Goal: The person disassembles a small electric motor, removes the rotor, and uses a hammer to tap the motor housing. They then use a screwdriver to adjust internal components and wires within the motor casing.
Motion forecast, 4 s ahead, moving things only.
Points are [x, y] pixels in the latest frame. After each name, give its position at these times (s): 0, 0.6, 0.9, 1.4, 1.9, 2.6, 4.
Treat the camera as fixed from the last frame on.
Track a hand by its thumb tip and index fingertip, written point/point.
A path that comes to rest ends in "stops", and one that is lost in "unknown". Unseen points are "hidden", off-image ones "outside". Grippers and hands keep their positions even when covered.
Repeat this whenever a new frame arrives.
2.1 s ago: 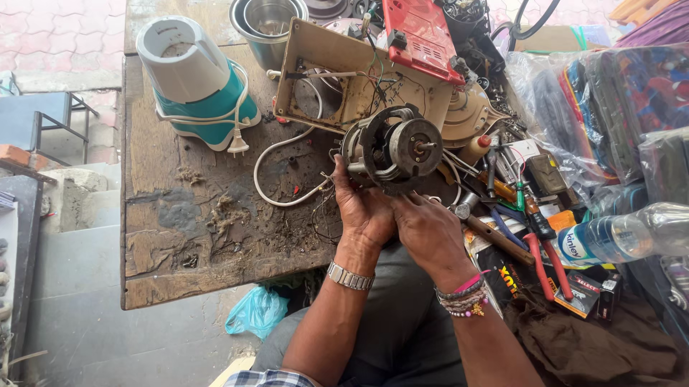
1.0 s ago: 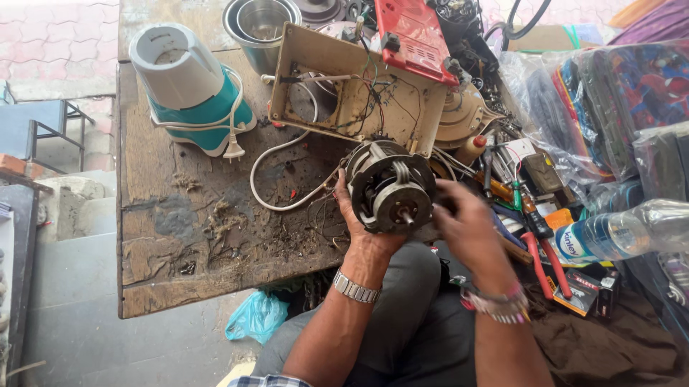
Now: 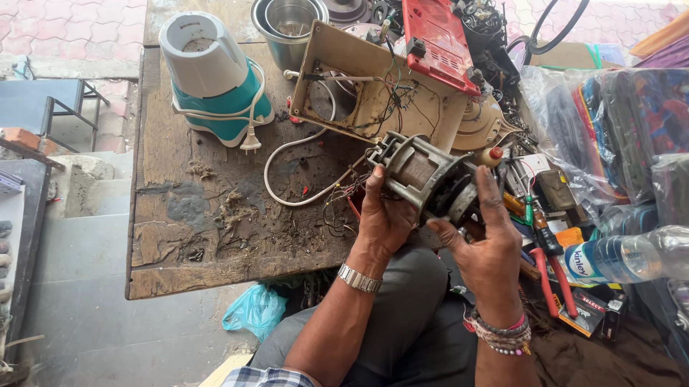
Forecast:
electric motor body with rotor and wires: [411, 170] [410, 167] [413, 172] [406, 174] [409, 171] [417, 172] [399, 164]
metal motor housing bracket with black ring: [454, 196] [460, 188] [460, 194] [454, 193] [455, 195] [455, 199] [443, 186]
left hand: [375, 173]/[406, 166] [394, 183]/[386, 160] [394, 182]/[385, 155] [382, 189]/[380, 154] [391, 188]/[385, 149] [397, 190]/[389, 151] [378, 169]/[372, 152]
right hand: [431, 222]/[483, 165] [456, 224]/[489, 165] [445, 229]/[487, 168] [435, 223]/[482, 168] [444, 222]/[467, 179] [457, 211]/[466, 183] [446, 215]/[463, 180]

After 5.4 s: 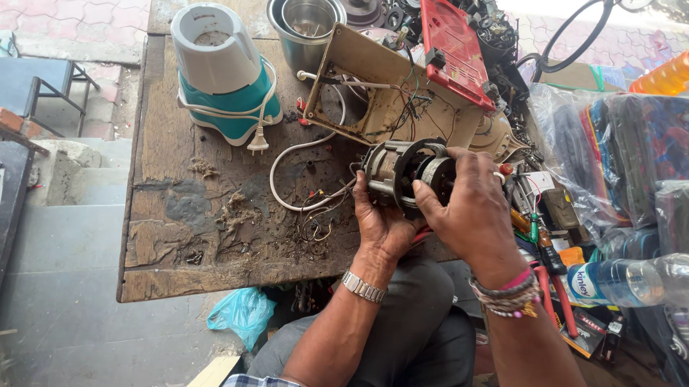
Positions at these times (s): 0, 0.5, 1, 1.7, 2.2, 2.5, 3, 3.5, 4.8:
electric motor body with rotor and wires: [385, 170] [385, 169] [386, 172] [391, 171] [405, 161] [396, 172] [378, 166] [370, 163] [380, 169]
metal motor housing bracket with black ring: [425, 177] [426, 175] [425, 177] [428, 177] [450, 165] [441, 178] [427, 173] [415, 165] [415, 169]
ball-peen hammer with wooden handle: [524, 269] [524, 269] [524, 269] [524, 269] [524, 269] [524, 269] [524, 269] [492, 257] [464, 236]
left hand: [355, 175]/[396, 163] [355, 174]/[396, 162] [358, 172]/[398, 162] [366, 169]/[411, 162] [359, 166]/[423, 169] [362, 166]/[423, 161] [352, 169]/[385, 157] [344, 172]/[382, 151] [349, 178]/[401, 163]
right hand: [416, 186]/[453, 150] [416, 183]/[457, 150] [425, 214]/[422, 156] [437, 214]/[434, 157] [454, 206]/[454, 138] [453, 220]/[442, 155] [469, 220]/[498, 159] [493, 277]/[506, 257] [475, 239]/[451, 229]

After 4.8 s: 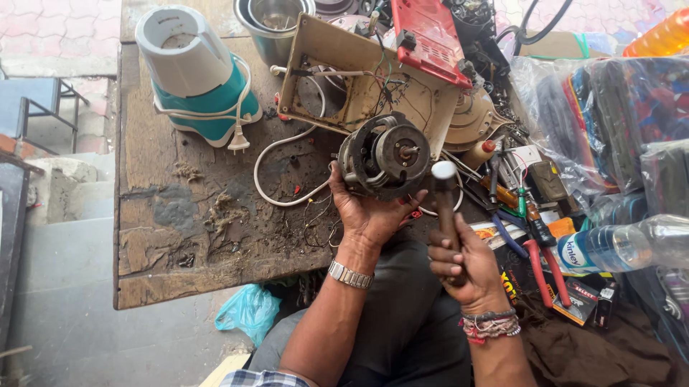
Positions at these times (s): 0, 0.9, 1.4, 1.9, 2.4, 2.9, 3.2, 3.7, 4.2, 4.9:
electric motor body with rotor and wires: [361, 157] [355, 153] [359, 153] [353, 155] [370, 162] [375, 163] [373, 164] [361, 154] stops
metal motor housing bracket with black ring: [395, 154] [402, 152] [407, 156] [400, 155] [416, 164] [416, 163] [421, 163] [496, 186] [446, 189] [446, 189]
ball-peen hammer with wooden handle: [447, 215] [533, 216] [546, 205] [487, 246] stops
left hand: [330, 168]/[382, 149] [331, 164]/[366, 143] [333, 163]/[367, 142] [327, 167]/[360, 144] [343, 166]/[378, 150] [346, 165]/[389, 151] [345, 168]/[391, 153] [323, 164]/[366, 144] stops
right hand: [462, 217]/[437, 210] [517, 246]/[547, 219] [510, 242]/[544, 205] [482, 263]/[492, 241] [428, 209]/[424, 138] [426, 200]/[412, 142] [434, 195]/[424, 132] [492, 202]/[511, 161] [514, 174]/[529, 156] [571, 172]/[590, 168]

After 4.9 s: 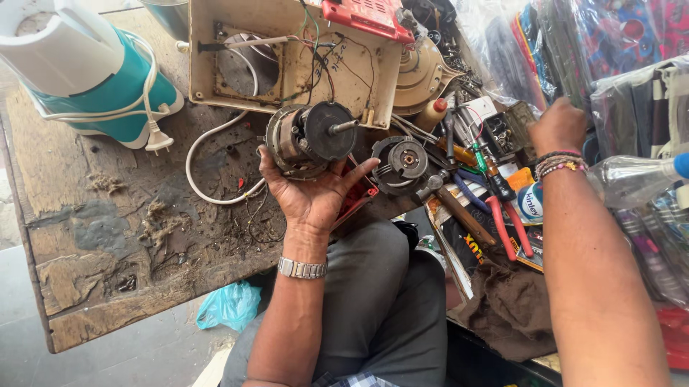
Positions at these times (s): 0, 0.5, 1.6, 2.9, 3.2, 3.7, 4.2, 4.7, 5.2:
electric motor body with rotor and wires: [305, 138] [307, 138] [308, 138] [309, 137] [311, 138] [310, 139] [312, 137] [332, 140] [321, 145]
small olive parts box with lid: [510, 129] [510, 129] [510, 131] [510, 134] [508, 134] [511, 131] [507, 134] [512, 138] [520, 147]
left hand: [260, 154]/[311, 125] [262, 153]/[313, 126] [260, 155]/[311, 125] [260, 153]/[306, 122] [262, 153]/[310, 124] [262, 154]/[310, 124] [263, 152]/[311, 124] [285, 154]/[328, 128] [268, 158]/[320, 124]
right hand: [534, 120]/[553, 114] [516, 141]/[493, 130] [517, 133]/[510, 126] [513, 137]/[504, 131] [503, 134]/[505, 122] [501, 134]/[503, 123] [507, 128]/[509, 124] [519, 116]/[521, 110] [391, 147]/[392, 128]

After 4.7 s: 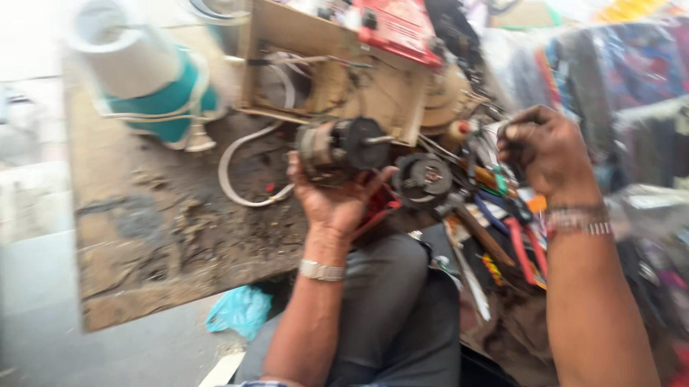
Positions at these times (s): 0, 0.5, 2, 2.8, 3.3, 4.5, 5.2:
electric motor body with rotor and wires: [336, 148] [326, 152] [300, 149] [302, 147] [322, 151] [318, 149] [324, 151]
metal motor housing bracket with black ring: [423, 180] [423, 180] [423, 180] [423, 180] [423, 180] [393, 171] [435, 181]
left hand: [291, 160]/[331, 137] [276, 163]/[325, 132] [255, 162]/[300, 133] [260, 163]/[302, 133] [267, 174]/[307, 138] [264, 164]/[320, 134] [274, 163]/[338, 133]
right hand: [510, 128]/[512, 123] [392, 153]/[393, 135] [342, 173]/[332, 157] [348, 165]/[347, 155] [381, 168]/[380, 140] [402, 198]/[387, 150] [418, 233]/[521, 120]

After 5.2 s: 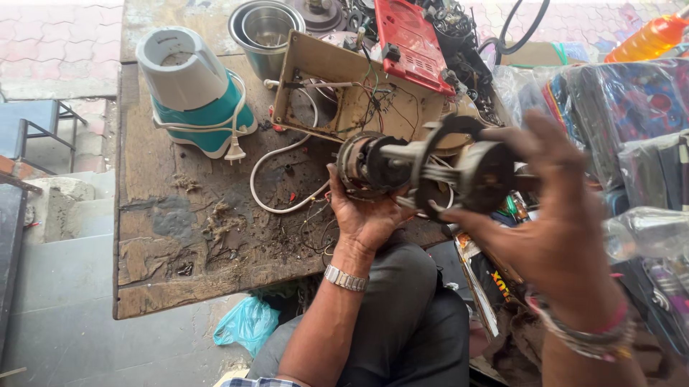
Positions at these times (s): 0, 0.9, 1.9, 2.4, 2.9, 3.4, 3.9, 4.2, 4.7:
metal motor housing bracket with black ring: [465, 172] [404, 173] [397, 173] [393, 160] [386, 163] [395, 165] [404, 169] stops
left hand: [327, 170]/[381, 151] [331, 169]/[384, 150] [335, 171]/[384, 153] [337, 174]/[400, 158] [334, 174]/[399, 157] [333, 174]/[387, 153] [339, 173]/[385, 156] stops
right hand: [450, 215]/[529, 114] [416, 215]/[419, 125] [408, 213]/[397, 133] [417, 202]/[425, 188] [428, 188]/[431, 179] [412, 211]/[412, 133] [419, 202]/[416, 145] stops

